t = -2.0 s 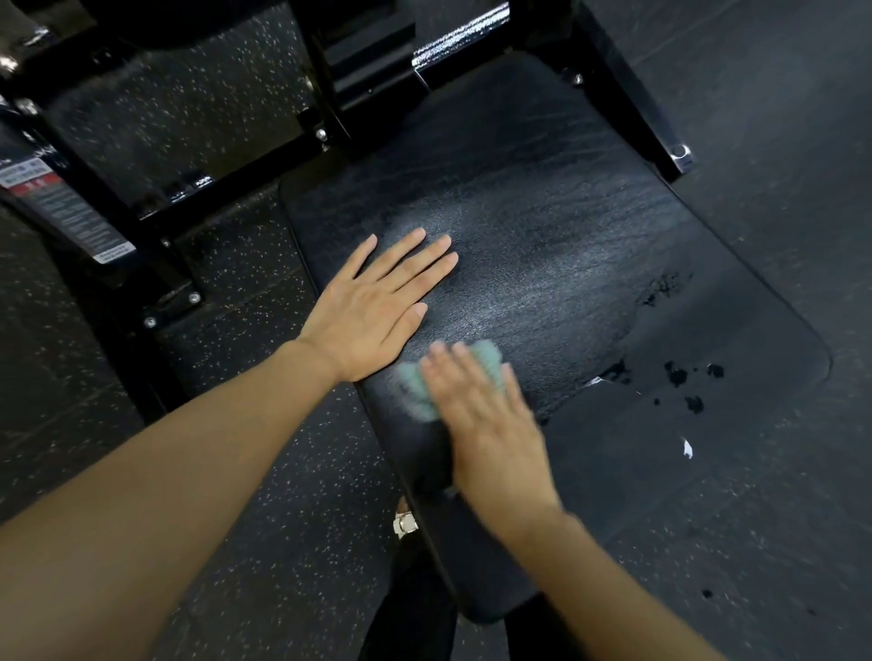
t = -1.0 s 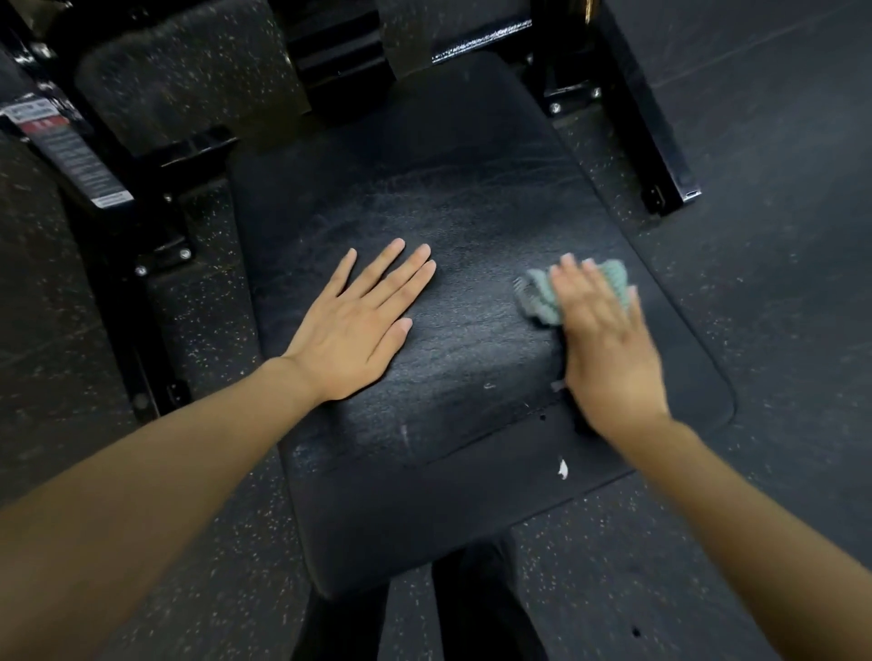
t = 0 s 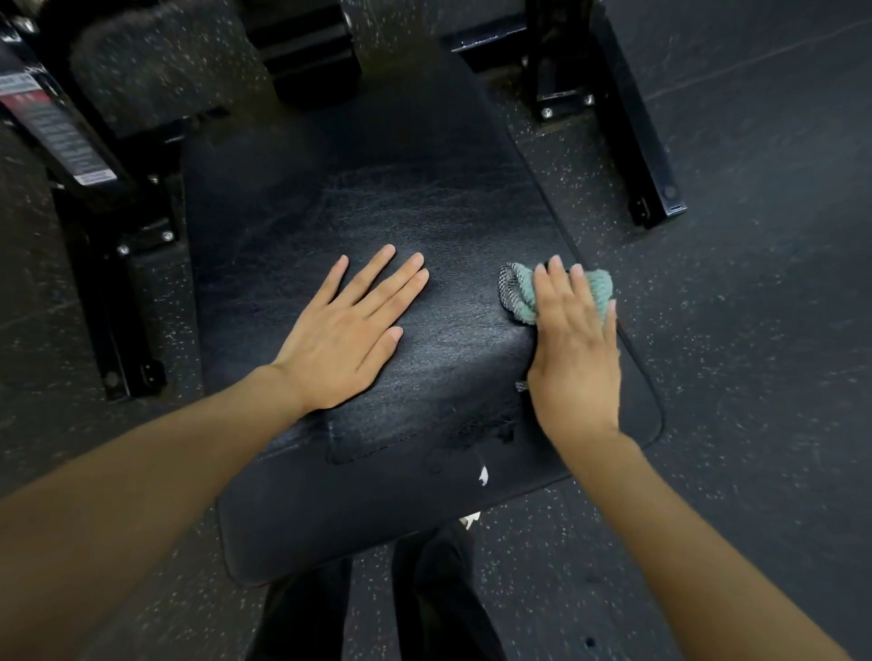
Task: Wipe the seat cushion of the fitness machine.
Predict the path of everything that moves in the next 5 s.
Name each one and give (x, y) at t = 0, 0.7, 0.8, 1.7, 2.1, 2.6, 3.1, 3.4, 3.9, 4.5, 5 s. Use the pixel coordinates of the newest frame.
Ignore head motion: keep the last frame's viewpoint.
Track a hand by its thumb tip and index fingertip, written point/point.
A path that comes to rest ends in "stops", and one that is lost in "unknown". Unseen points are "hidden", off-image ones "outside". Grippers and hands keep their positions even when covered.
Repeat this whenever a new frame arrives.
green cleaning cloth: (555, 293) (525, 245) (525, 241) (506, 320) (398, 395) (368, 362) (416, 316) (318, 392) (402, 395) (250, 481) (376, 425)
left hand: (395, 324)/(416, 269) (413, 322)/(437, 269) (413, 322)/(437, 269) (384, 342)/(412, 291) (333, 360)/(364, 310) (287, 374)/(317, 321) (268, 376)/(300, 321) (262, 376)/(298, 323) (263, 380)/(297, 325) (264, 384)/(300, 333) (263, 388)/(300, 335)
right hand: (555, 345)/(548, 264) (537, 282)/(516, 212) (534, 276)/(515, 210) (509, 378)/(498, 289) (418, 468)/(384, 370) (357, 418)/(359, 325) (411, 351)/(410, 285) (280, 454)/(296, 364) (413, 442)/(398, 369) (245, 547)/(224, 456) (364, 471)/(364, 397)

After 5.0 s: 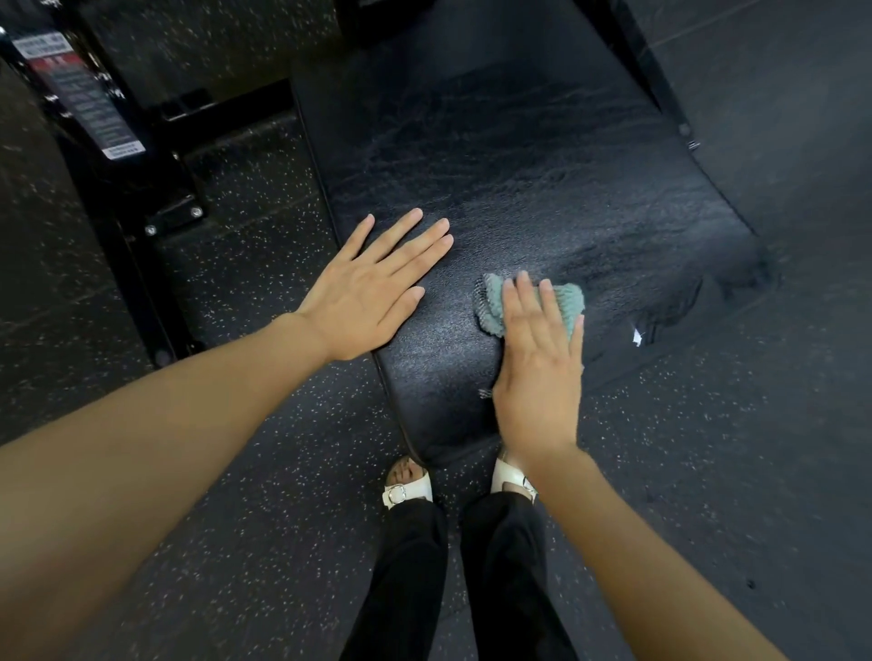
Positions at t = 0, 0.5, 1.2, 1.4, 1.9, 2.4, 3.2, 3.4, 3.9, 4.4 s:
green cleaning cloth: (530, 307) (417, 389) (514, 348) (539, 341) (686, 263) (641, 304) (609, 342) (722, 291) (658, 295) (702, 194)
left hand: (417, 285)/(440, 235) (419, 290)/(441, 238) (464, 317)/(487, 263) (488, 322)/(509, 267) (528, 321)/(542, 267) (538, 317)/(551, 263) (555, 302)/(572, 251) (565, 300)/(580, 247) (579, 287)/(596, 236) (578, 285)/(598, 234)
right hand: (522, 353)/(515, 283) (438, 440)/(397, 364) (511, 412)/(498, 324) (562, 394)/(523, 320) (689, 301)/(676, 239) (657, 356)/(628, 282) (644, 404)/(597, 321) (741, 356)/(711, 267) (645, 324)/(631, 277) (705, 207)/(693, 168)

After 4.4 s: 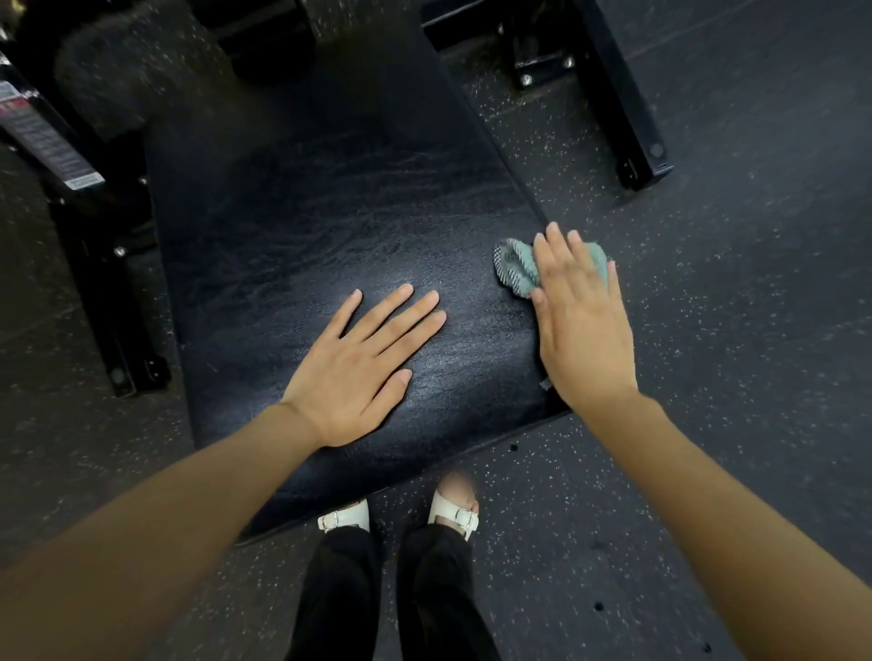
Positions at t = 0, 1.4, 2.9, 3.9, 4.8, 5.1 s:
green cleaning cloth: (550, 268) (464, 326) (270, 339) (239, 303) (226, 332) (180, 325)
left hand: (405, 364)/(434, 309) (386, 380)/(394, 317) (241, 268)/(286, 239) (205, 260)/(255, 223) (203, 359)/(277, 320) (147, 368)/(229, 325)
right hand: (547, 285)/(547, 238) (472, 358)/(444, 297) (244, 365)/(250, 290) (228, 330)/(266, 288) (213, 385)/(271, 326) (179, 379)/(237, 318)

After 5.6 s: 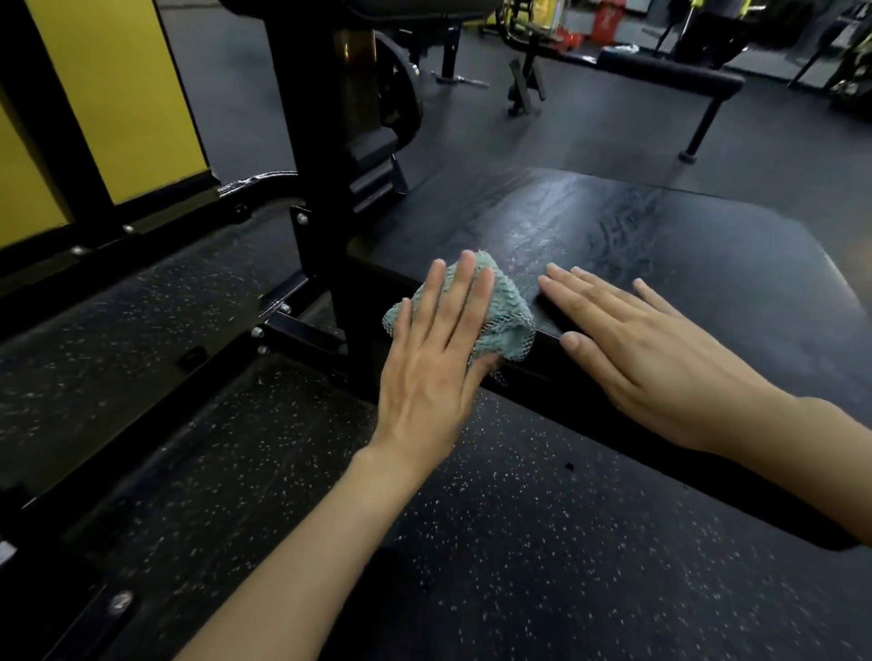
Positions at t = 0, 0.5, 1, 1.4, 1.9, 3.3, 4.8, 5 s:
green cleaning cloth: (466, 313) (396, 293) (413, 310) (394, 297) (437, 327) (441, 325) (469, 340) (533, 378)
left hand: (489, 340)/(477, 266) (429, 299)/(378, 247) (435, 324)/(423, 269) (428, 312)/(396, 260) (461, 345)/(441, 296) (477, 346)/(451, 291) (497, 361)/(472, 307) (551, 404)/(534, 346)
right hand: (569, 331)/(538, 272) (544, 343)/(513, 280) (540, 367)/(518, 295) (596, 408)/(559, 338) (587, 406)/(554, 334) (588, 399)/(549, 330) (629, 403)/(590, 333) (631, 408)/(590, 333)

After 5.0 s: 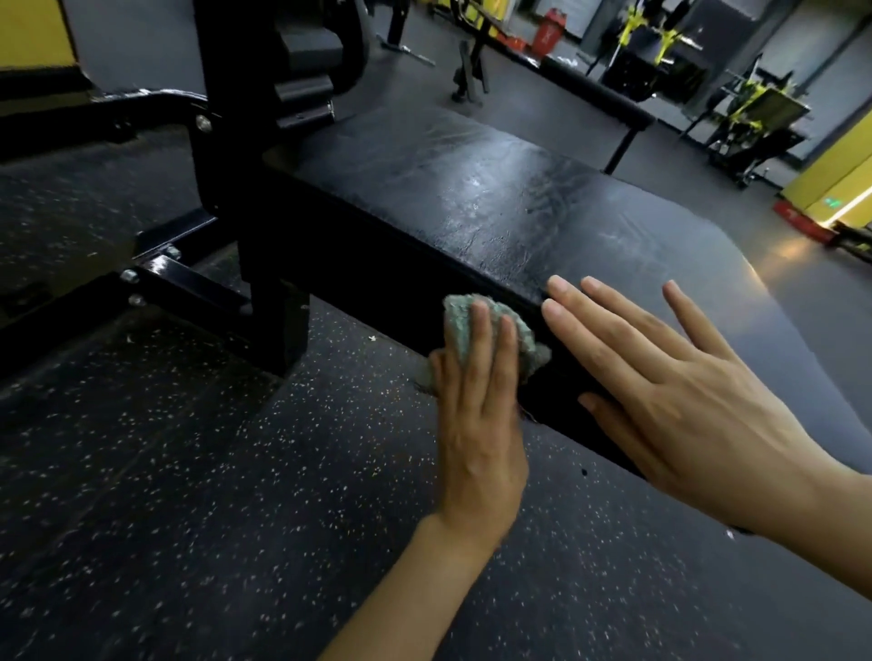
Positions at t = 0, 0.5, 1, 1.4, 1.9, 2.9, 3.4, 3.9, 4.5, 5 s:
green cleaning cloth: (485, 346) (497, 334) (507, 355) (512, 344) (594, 430) (643, 455) (508, 324) (626, 414) (598, 403) (710, 447)
left hand: (499, 379)/(495, 306) (499, 362)/(509, 299) (528, 385)/(506, 324) (518, 374)/(514, 312) (605, 448)/(619, 397) (637, 471)/(677, 432) (524, 357)/(503, 294) (607, 431)/(653, 391) (603, 422)/(609, 372) (651, 456)/(756, 437)
right hand: (591, 385)/(558, 296) (607, 427)/(581, 322) (638, 451)/(620, 347) (669, 472)/(650, 376) (684, 476)/(662, 381) (718, 501)/(697, 406) (722, 501)/(699, 405) (752, 510)/(727, 415) (788, 520)/(768, 427) (836, 541)/(821, 440)

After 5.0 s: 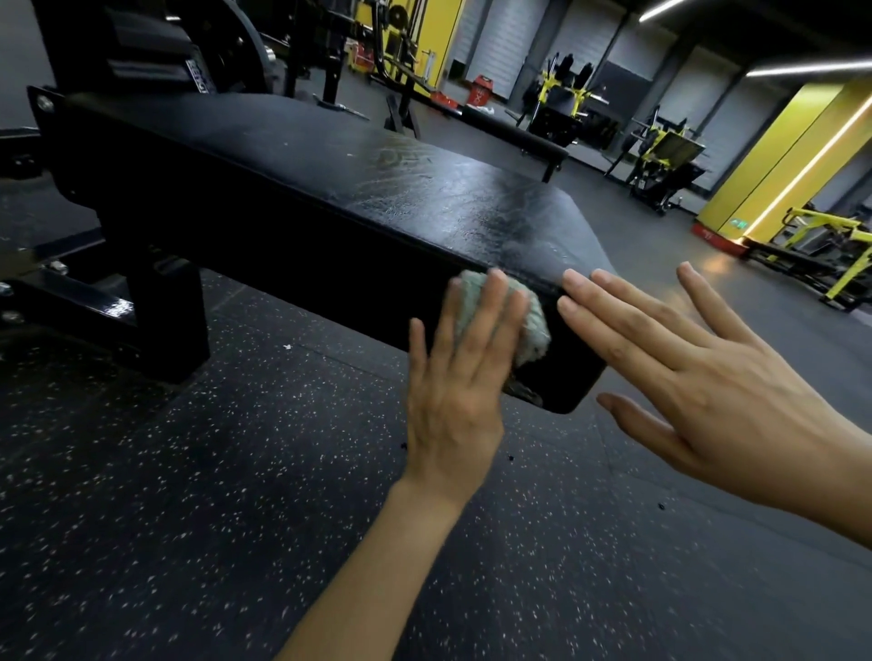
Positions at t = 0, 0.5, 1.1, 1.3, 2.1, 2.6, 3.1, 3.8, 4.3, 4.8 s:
green cleaning cloth: (496, 320) (505, 326) (404, 258) (358, 240) (568, 364) (518, 332) (491, 319) (396, 288) (519, 326) (580, 247)
left hand: (471, 355)/(501, 283) (537, 356)/(519, 284) (418, 291)/(401, 226) (383, 270)/(359, 211) (538, 380)/(581, 330) (527, 357)/(539, 290) (460, 345)/(503, 282) (419, 314)/(402, 247) (532, 350)/(532, 284) (578, 287)/(592, 202)
right hand: (606, 385)/(573, 292) (617, 393)/(590, 295) (619, 396)/(593, 297) (616, 399)/(592, 298) (627, 399)/(605, 296) (628, 405)/(610, 298) (619, 402)/(607, 295) (616, 404)/(605, 297) (609, 398)/(604, 289) (624, 294)/(590, 241)

